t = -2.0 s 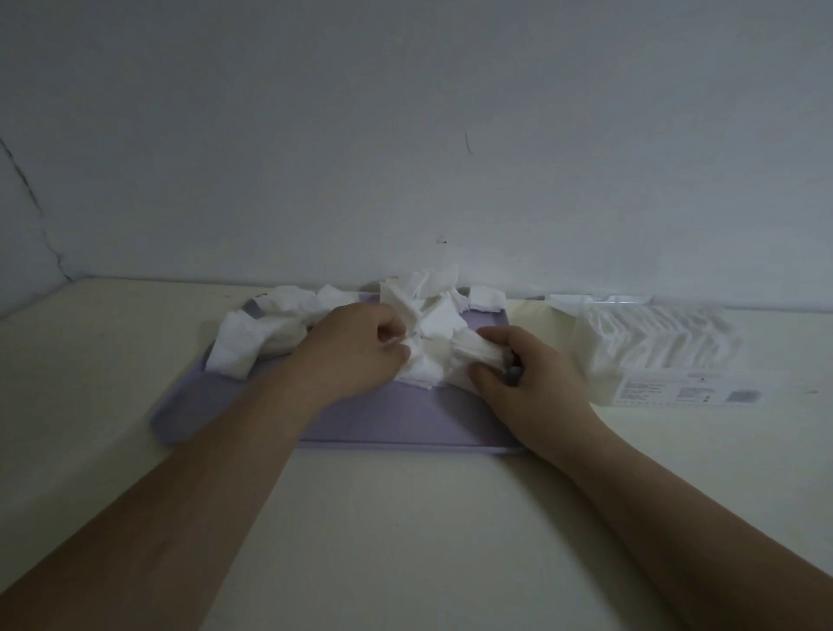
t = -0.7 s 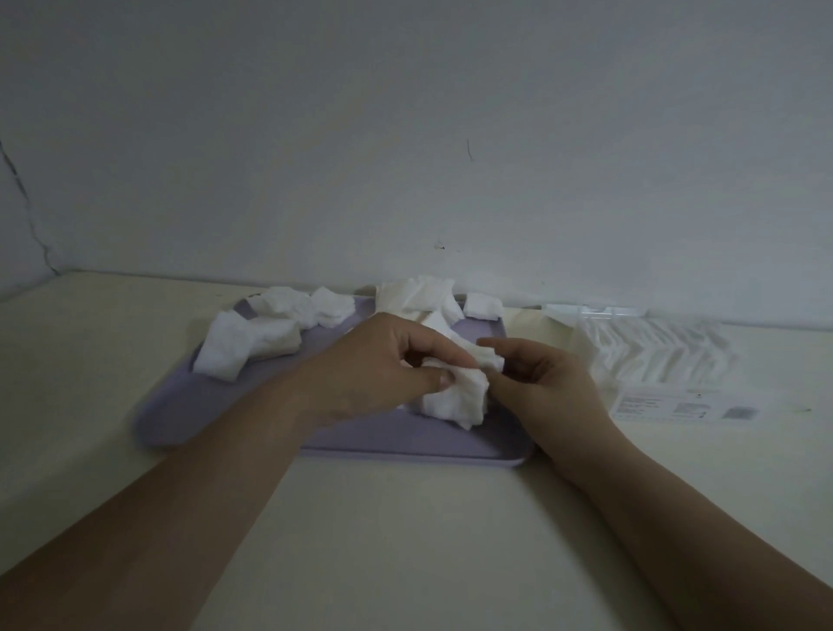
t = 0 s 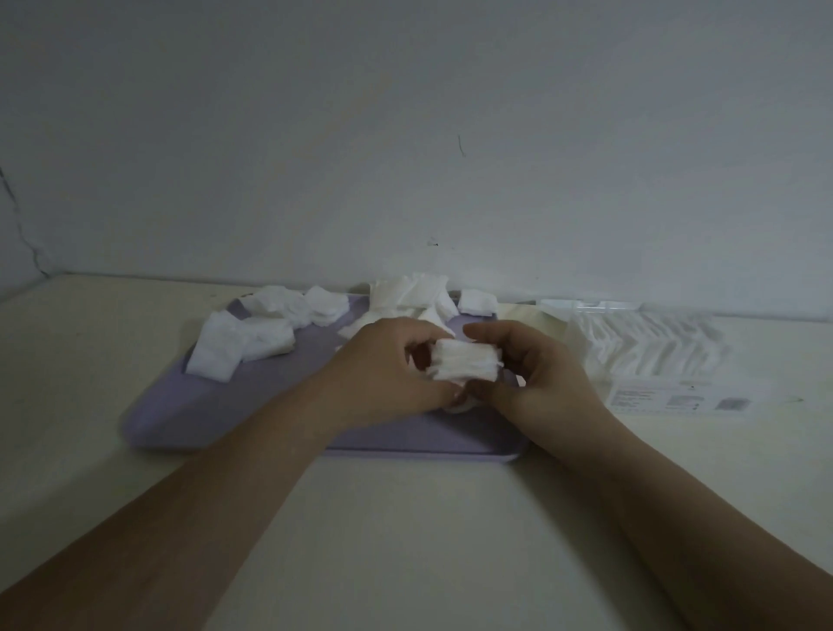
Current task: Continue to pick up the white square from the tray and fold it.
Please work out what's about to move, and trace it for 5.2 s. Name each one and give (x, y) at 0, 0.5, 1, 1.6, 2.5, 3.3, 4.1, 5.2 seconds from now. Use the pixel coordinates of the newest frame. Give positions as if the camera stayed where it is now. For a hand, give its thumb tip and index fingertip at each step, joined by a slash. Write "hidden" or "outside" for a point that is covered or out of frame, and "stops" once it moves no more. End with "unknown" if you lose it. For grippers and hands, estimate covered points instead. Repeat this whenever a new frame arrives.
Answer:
stack of white cotton squares: (463, 364) (458, 369) (453, 363) (458, 363) (486, 349) (479, 344) (470, 353) (468, 356)
white cotton square: hidden hidden hidden (399, 381) (458, 369) (461, 389) (458, 391) hidden
left hand: (462, 395)/(453, 357) (467, 397)/(446, 371) (452, 374)/(445, 364) (397, 382)/(393, 347) (440, 382)/(446, 350) (453, 375)/(447, 366) (456, 371)/(443, 370) (458, 373)/(442, 362)
right hand: (472, 384)/(470, 338) (489, 345)/(467, 322) (463, 385)/(453, 324) (475, 365)/(462, 330) (476, 373)/(488, 321) (482, 358)/(488, 331) (476, 353)/(476, 338) (463, 373)/(469, 330)

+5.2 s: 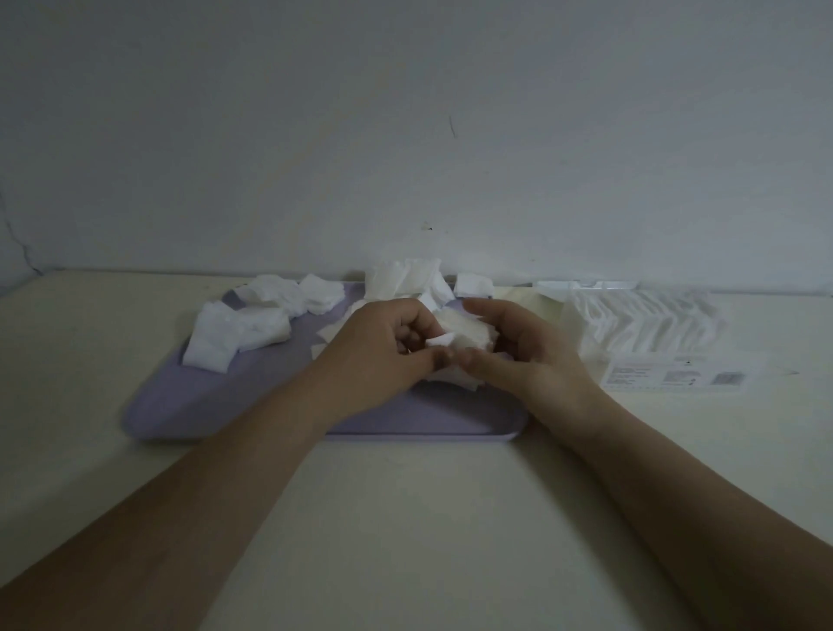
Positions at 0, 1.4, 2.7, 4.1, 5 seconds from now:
stack of white cotton squares: (463, 338) (461, 339) (471, 335) (438, 349) (465, 345)
white cotton square: hidden (405, 359) (442, 363) hidden hidden
left hand: (454, 355)/(437, 345) (412, 350)/(385, 337) (441, 365)/(442, 337) (434, 381)/(434, 357) (393, 367)/(388, 355)
right hand: (459, 355)/(464, 312) (471, 351)/(465, 309) (468, 356)/(466, 315) (457, 388)/(425, 321) (458, 360)/(473, 301)

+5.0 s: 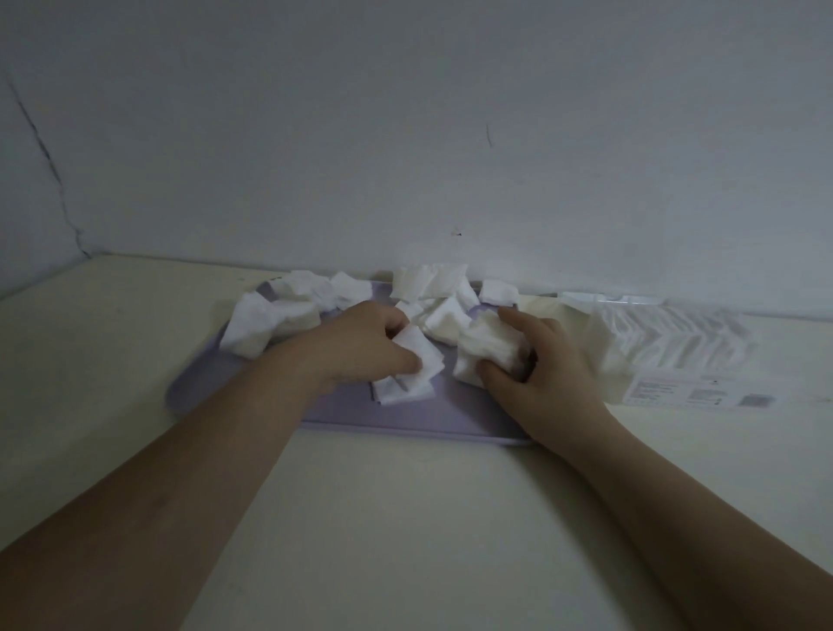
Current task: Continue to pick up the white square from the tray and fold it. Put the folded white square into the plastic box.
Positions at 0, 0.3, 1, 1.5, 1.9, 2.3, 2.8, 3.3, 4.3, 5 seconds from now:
stack of white cotton squares: (491, 349) (493, 349) (489, 351) (483, 352) (520, 311) (650, 296) (696, 347) hidden hidden hidden
white cotton square: (416, 356) (427, 300) (466, 363) hidden hidden hidden hidden hidden hidden hidden
stack of white cotton squares: (401, 390) (401, 390) (401, 390) (401, 390) (401, 390) (401, 390) (401, 390) (401, 390) (401, 390) (429, 350)
left hand: (419, 366)/(414, 354) (420, 300)/(419, 299) (474, 372)/(462, 355) (484, 393)/(480, 348) (555, 353)/(526, 320) (639, 316)/(631, 316) (652, 355)/(644, 359) (650, 354)/(645, 355) (390, 361)/(398, 354) (421, 361)/(420, 330)
right hand: (483, 363)/(501, 307) (487, 361)/(507, 308) (491, 374)/(492, 316) (489, 381)/(484, 309) (529, 350)/(521, 271) (661, 305)/(635, 308) (689, 324)/(707, 342) (655, 357)/(694, 336) (475, 345)/(478, 370) (449, 354)/(438, 325)

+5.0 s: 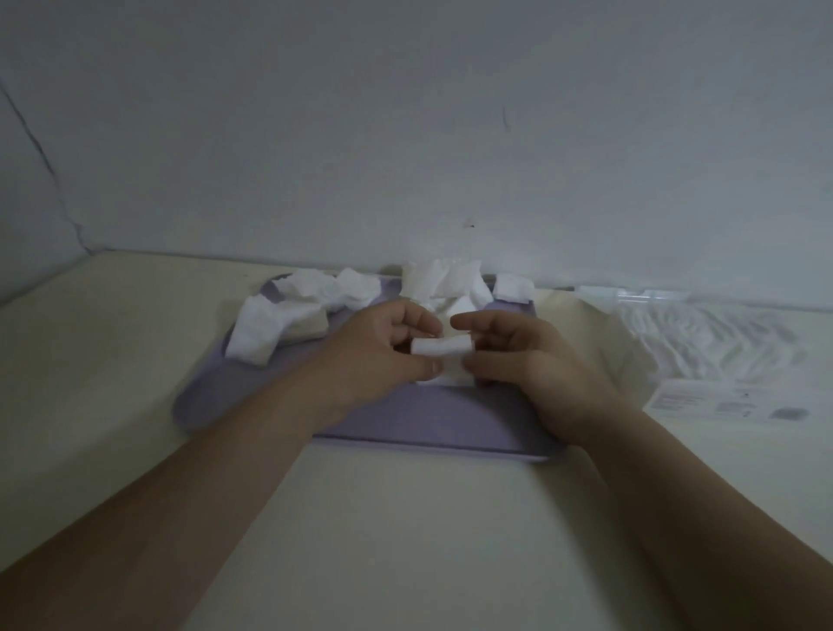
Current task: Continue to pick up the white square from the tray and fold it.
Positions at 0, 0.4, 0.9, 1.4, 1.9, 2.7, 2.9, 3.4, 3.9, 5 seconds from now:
stack of white cotton squares: (444, 359) (519, 331) (506, 330) (483, 337) (477, 357) (501, 340) (510, 340) (490, 345) stops
white cotton square: (458, 314) (466, 322) (467, 354) (479, 364) hidden hidden hidden hidden hidden hidden
white cotton square: hidden hidden hidden hidden hidden (427, 336) (457, 332) (471, 360) (474, 355) (478, 351)
left hand: (435, 370)/(434, 337) (460, 322)/(438, 320) (462, 353)/(468, 336) (470, 362)/(472, 346) (467, 359)/(462, 343) (432, 345)/(426, 319) (455, 344)/(449, 329) (464, 363)/(462, 339) (467, 353)/(466, 345) (468, 345)/(461, 338)
right hand: (465, 365)/(453, 334) (539, 319)/(536, 318) (519, 340)/(513, 327) (504, 347)/(483, 336) (482, 372)/(477, 350) (508, 340)/(509, 336) (504, 339)/(501, 333) (499, 358)/(481, 341) (490, 349)/(486, 344) (500, 340)/(483, 329)

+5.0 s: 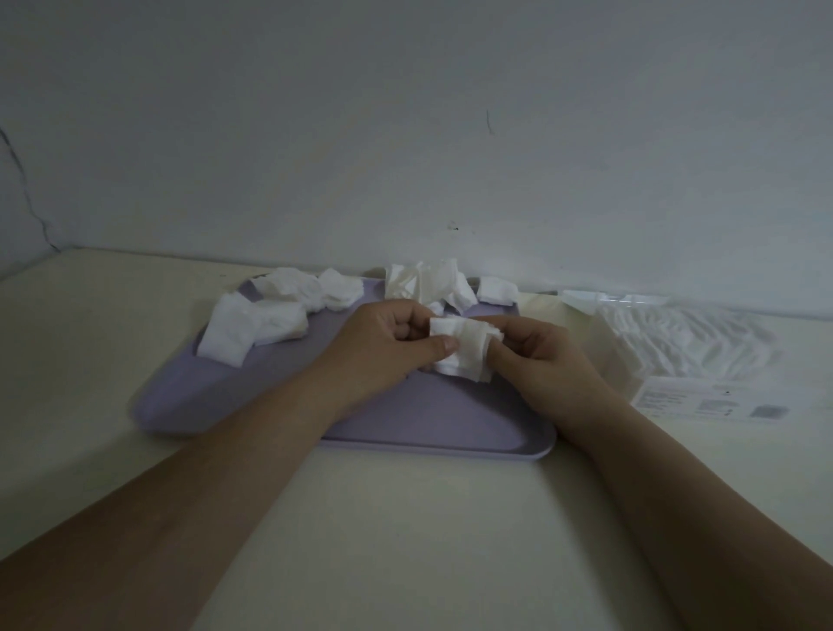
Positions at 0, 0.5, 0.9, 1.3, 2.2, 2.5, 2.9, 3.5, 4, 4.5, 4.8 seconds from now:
stack of white cotton squares: (467, 347) (469, 344) (478, 341) (478, 336) (466, 347) (460, 344) (498, 332) (500, 324) (481, 333) (475, 342) (514, 324)
white cotton square: (459, 349) (460, 342) (450, 317) (467, 355) hidden hidden hidden hidden hidden hidden hidden
left hand: (449, 343)/(443, 337) (449, 339)/(443, 332) (424, 304)/(430, 307) (451, 343)/(449, 340) (456, 361)/(447, 344) (461, 358)/(463, 343) (454, 335)/(453, 329) (465, 345)/(463, 311) (468, 341)/(463, 331) (466, 338)/(446, 334) (455, 309)/(459, 303)
right hand: (482, 338)/(465, 327) (467, 365)/(463, 328) (477, 360)/(472, 323) (480, 352)/(470, 330) (480, 357)/(465, 316) (479, 354)/(461, 314) (511, 331)/(499, 296) (499, 334)/(504, 307) (488, 341)/(482, 320) (473, 343)/(477, 322) (525, 319)/(528, 297)

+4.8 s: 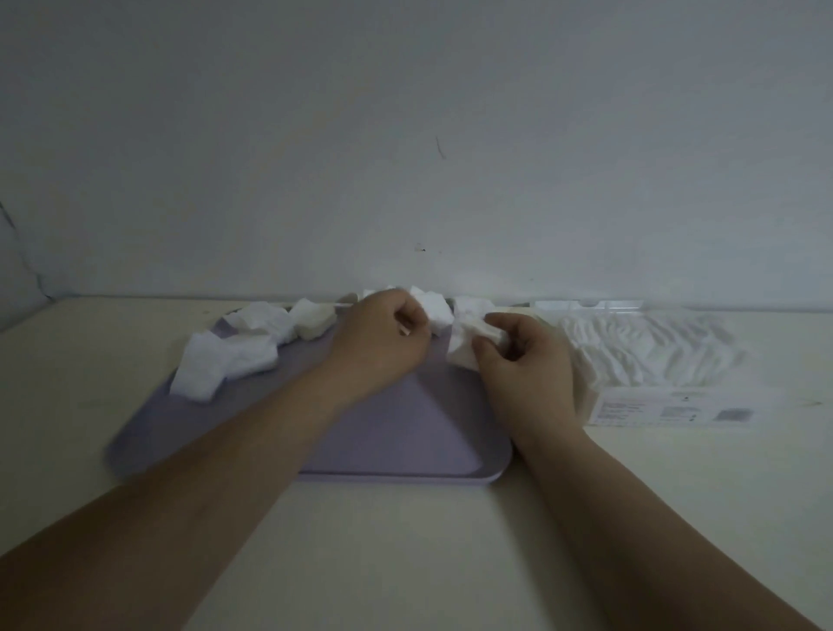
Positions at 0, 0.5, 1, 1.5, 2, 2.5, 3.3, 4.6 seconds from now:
stack of white cotton squares: (475, 342) (499, 332) (475, 337) (450, 340) (441, 356) (434, 362) (451, 358) (444, 357)
white cotton square: (472, 307) (451, 328) (425, 354) (446, 369) (436, 368) hidden hidden hidden
white cotton square: hidden hidden hidden hidden hidden hidden (401, 347) (421, 348)
left hand: (419, 331)/(423, 325) (467, 332)/(462, 334) (427, 357)/(420, 334) (435, 370)/(429, 363) (435, 374)/(421, 354) (426, 372)/(415, 361) (407, 356)/(385, 339) (420, 363)/(411, 359)
right hand: (485, 337)/(487, 315) (515, 339)/(516, 309) (483, 339)/(486, 313) (457, 367)/(454, 339) (439, 371)/(440, 339) (455, 367)/(436, 327) (453, 363)/(454, 342) (424, 363)/(445, 330)

